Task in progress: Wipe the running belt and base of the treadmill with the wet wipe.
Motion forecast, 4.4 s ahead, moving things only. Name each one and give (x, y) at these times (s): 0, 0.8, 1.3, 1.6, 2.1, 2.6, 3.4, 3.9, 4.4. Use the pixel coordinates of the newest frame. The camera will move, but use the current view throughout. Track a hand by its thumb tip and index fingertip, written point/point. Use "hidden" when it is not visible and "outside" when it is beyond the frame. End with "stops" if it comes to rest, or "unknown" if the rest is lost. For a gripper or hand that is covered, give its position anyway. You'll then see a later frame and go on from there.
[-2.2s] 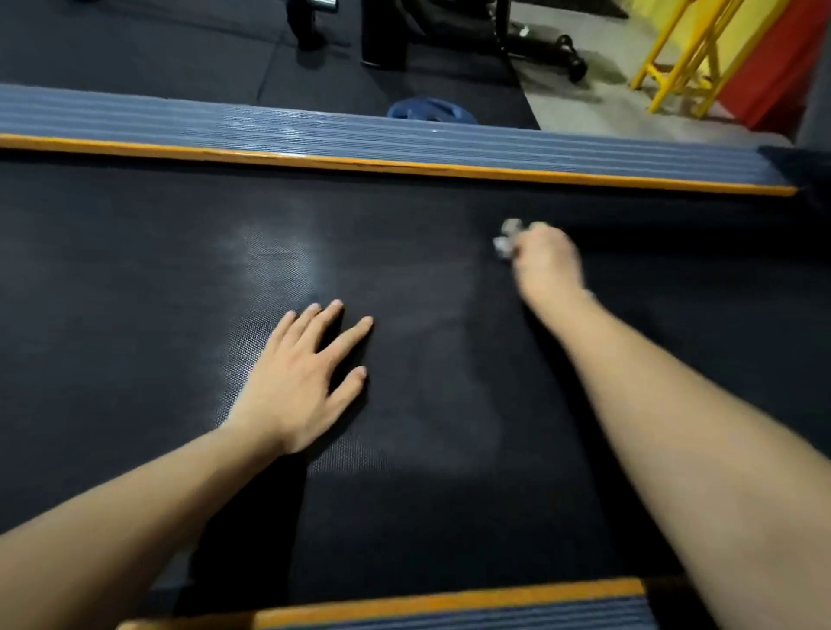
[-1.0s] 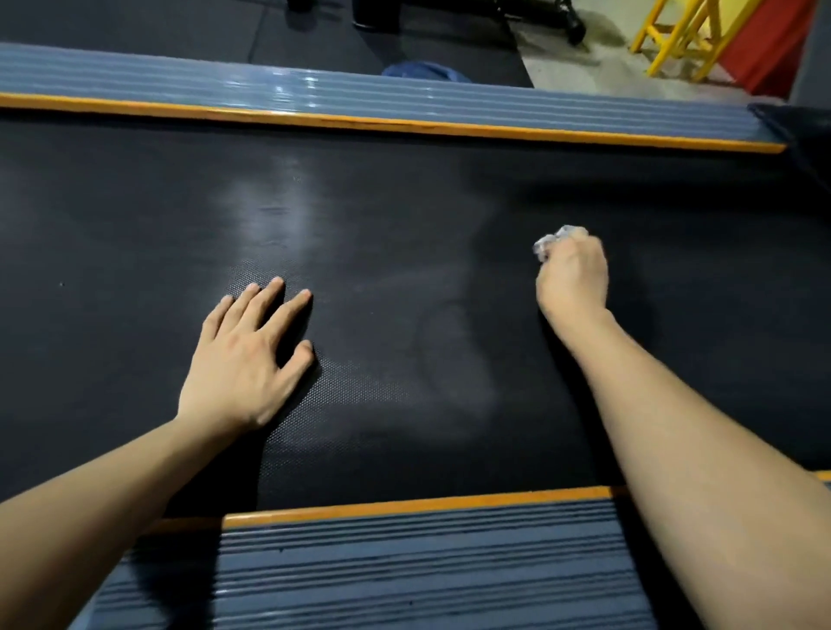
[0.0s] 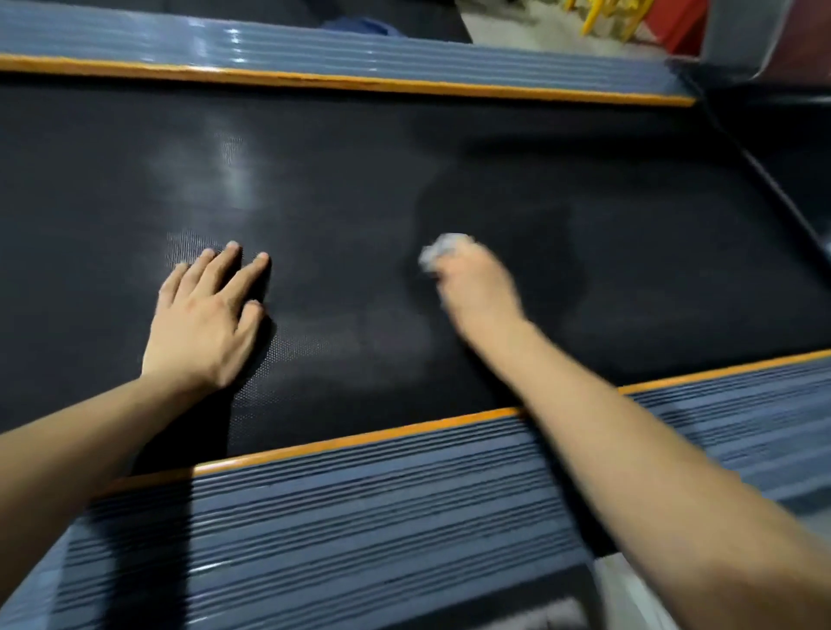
crumpled white wet wipe: (441, 252) (437, 305) (495, 331) (364, 376) (298, 381) (268, 197) (147, 90) (95, 109) (85, 123)
left hand: (252, 298)/(257, 256) (254, 296)/(257, 259) (256, 292)/(259, 257) (253, 294)/(258, 257) (206, 313)/(220, 276) (134, 245)/(135, 201) (139, 246)/(134, 198) stops
right hand: (439, 272)/(438, 272) (435, 317)/(438, 316) (509, 341)/(504, 338) (361, 376)/(375, 373) (300, 390)/(306, 391) (277, 200)/(273, 206) (157, 110)/(177, 122) (99, 125)/(120, 130) (96, 127)/(94, 131)

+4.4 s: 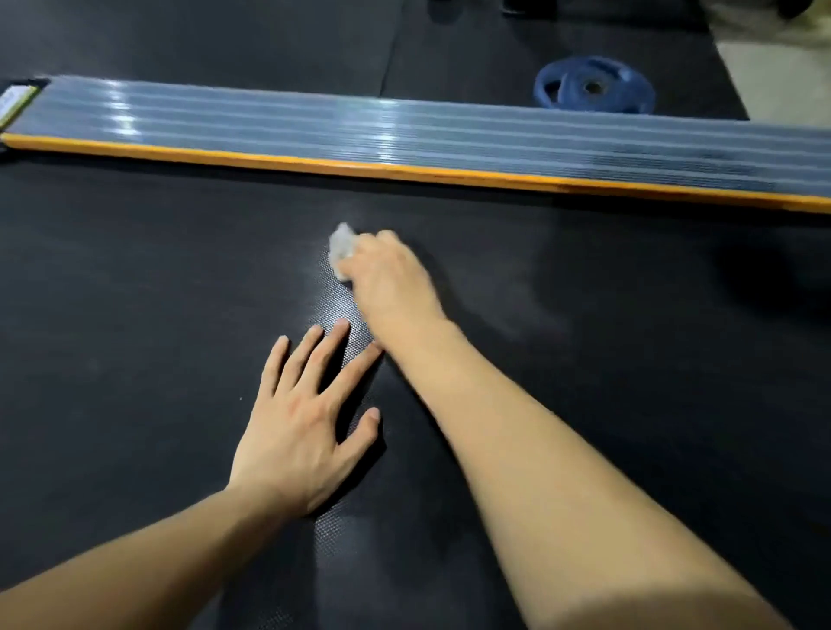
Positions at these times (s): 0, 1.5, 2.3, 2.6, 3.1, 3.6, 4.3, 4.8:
crumpled white wet wipe: (341, 249) (274, 298) (569, 359) (320, 372) (284, 426) (276, 489) (391, 572) outside
left hand: (372, 407)/(376, 341) (237, 476)/(252, 401) (232, 479)/(251, 397) (230, 483)/(252, 400) (217, 487)/(231, 411) outside/(212, 524) outside/(211, 514) outside/(211, 514)
right hand: (352, 258)/(346, 253) (279, 325)/(286, 316) (566, 397)/(545, 393) (337, 406)/(324, 400) (293, 471)/(282, 460) (295, 523)/(296, 472) (401, 605)/(414, 553) outside

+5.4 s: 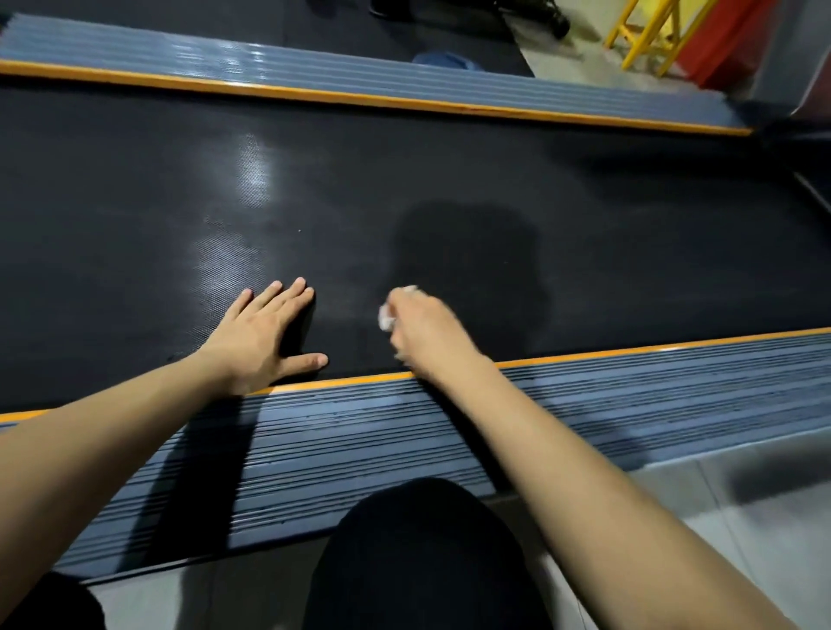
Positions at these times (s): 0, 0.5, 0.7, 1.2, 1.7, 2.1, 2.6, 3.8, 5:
crumpled white wet wipe: (388, 314) (416, 248) (293, 257) (302, 150) (176, 110) (321, 98) (281, 112) (304, 156) (210, 216)
left hand: (324, 358)/(310, 285) (326, 355)/(311, 285) (263, 322)/(260, 285) (185, 230)/(179, 205) (170, 217)/(164, 186) (170, 217)/(164, 186) (171, 217)/(163, 187) (162, 216)/(144, 194) (89, 299)/(86, 258)
right hand: (401, 332)/(391, 325) (421, 267)/(418, 256) (313, 275)/(299, 271) (310, 165)/(299, 170) (189, 121)/(189, 134) (335, 101)/(339, 100) (291, 131)/(288, 129) (306, 175)/(302, 177) (228, 237)/(220, 238)

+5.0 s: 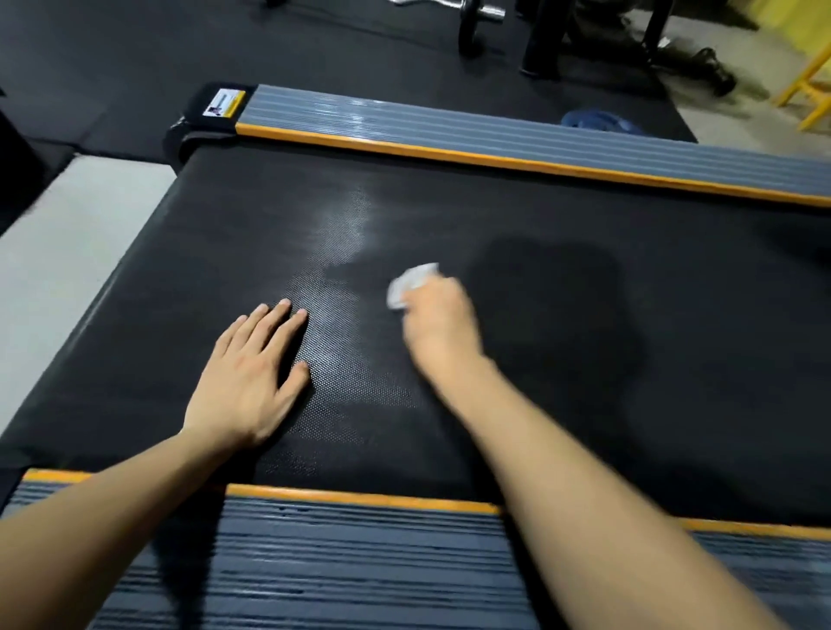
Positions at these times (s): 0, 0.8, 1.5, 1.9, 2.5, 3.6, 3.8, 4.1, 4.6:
crumpled white wet wipe: (409, 284) (461, 322) (574, 365) (456, 411) (483, 424) (284, 417) (295, 394) (356, 230) (272, 162)
left hand: (301, 361)/(299, 315) (297, 360)/(299, 316) (278, 471)/(278, 425) (271, 462)/(279, 425) (264, 459)/(278, 425) (175, 415)/(171, 365) (194, 389)/(189, 359) (229, 304)/(226, 264) (230, 302)/(227, 260)
right hand: (424, 307)/(412, 306) (466, 341)/(458, 345) (593, 398)/(568, 394) (472, 415)/(472, 425) (491, 428)/(505, 440) (319, 433)/(287, 429) (323, 403)/(305, 398) (375, 237)/(365, 235) (279, 183)/(274, 183)

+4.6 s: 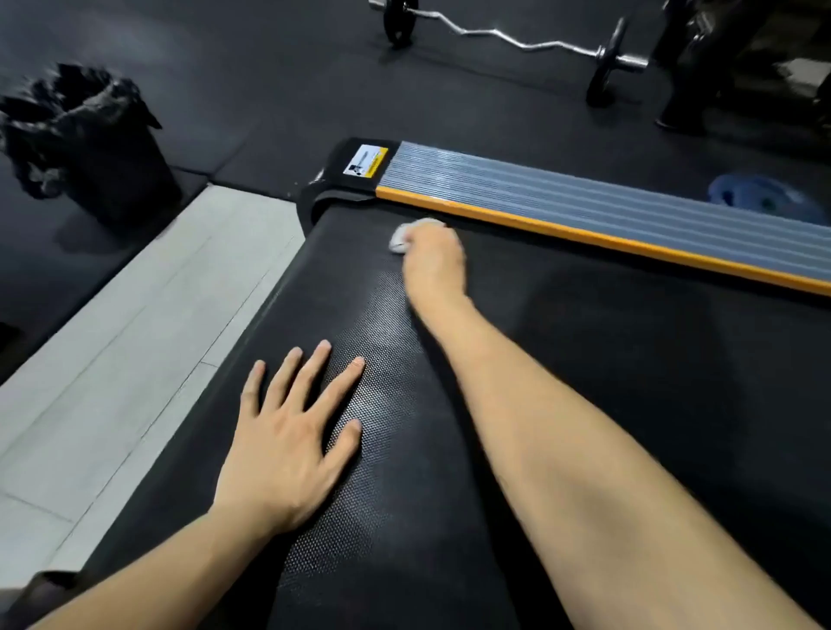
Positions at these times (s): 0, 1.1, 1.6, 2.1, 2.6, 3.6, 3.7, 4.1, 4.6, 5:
crumpled white wet wipe: (410, 234) (498, 245) (529, 273) (415, 282) (269, 292) (522, 347) (361, 331) (531, 388) (219, 379) (177, 408)
left hand: (355, 419)/(356, 360) (299, 408)/(300, 346) (300, 409)/(299, 347) (297, 411)/(298, 350) (293, 463)/(290, 399) (267, 497)/(283, 415) (267, 497)/(283, 417) (264, 495)/(279, 409) (187, 526)/(192, 451) (114, 568)/(153, 476)
right hand: (414, 258)/(407, 256) (502, 265)/(493, 260) (537, 292)/(519, 282) (429, 304)/(417, 304) (280, 314)/(282, 318) (533, 382)/(514, 366) (355, 366)/(349, 367) (519, 418)/(523, 409) (217, 407)/(200, 402) (185, 432)/(164, 439)

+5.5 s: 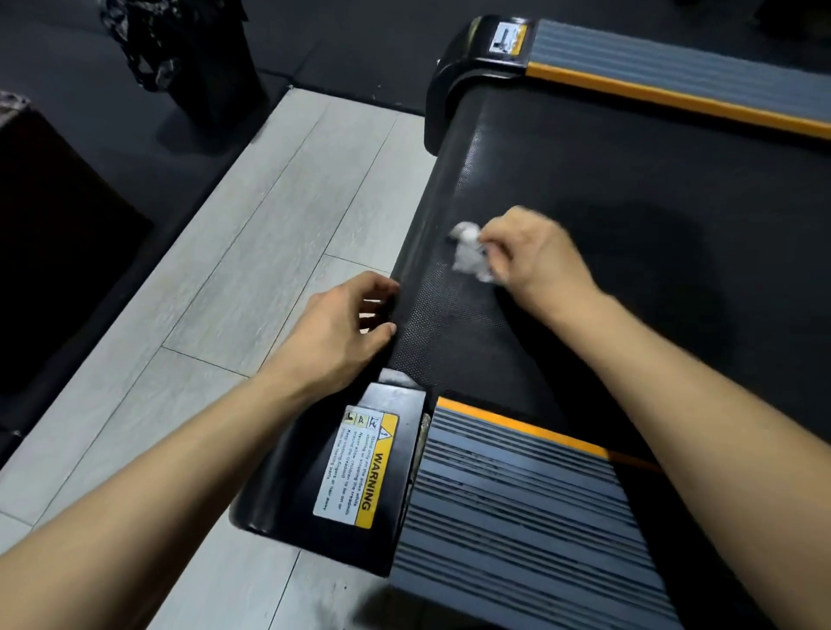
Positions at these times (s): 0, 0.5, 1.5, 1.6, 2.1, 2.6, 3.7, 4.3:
crumpled white wet wipe: (473, 252) (445, 323) (522, 277) (479, 307) (513, 328) (564, 366) (443, 120) (370, 302)
left hand: (389, 326)/(401, 293) (406, 330)/(422, 293) (456, 348)/(447, 297) (460, 349)/(461, 298) (465, 359)/(459, 295) (468, 363)/(465, 301) (450, 369)/(448, 345) (413, 356)/(407, 375)
right hand: (489, 243)/(492, 253) (467, 327)/(466, 331) (550, 294)/(516, 284) (496, 324)/(478, 323) (539, 350)/(522, 343) (604, 394)/(585, 380) (457, 109)/(450, 111) (378, 294)/(369, 301)

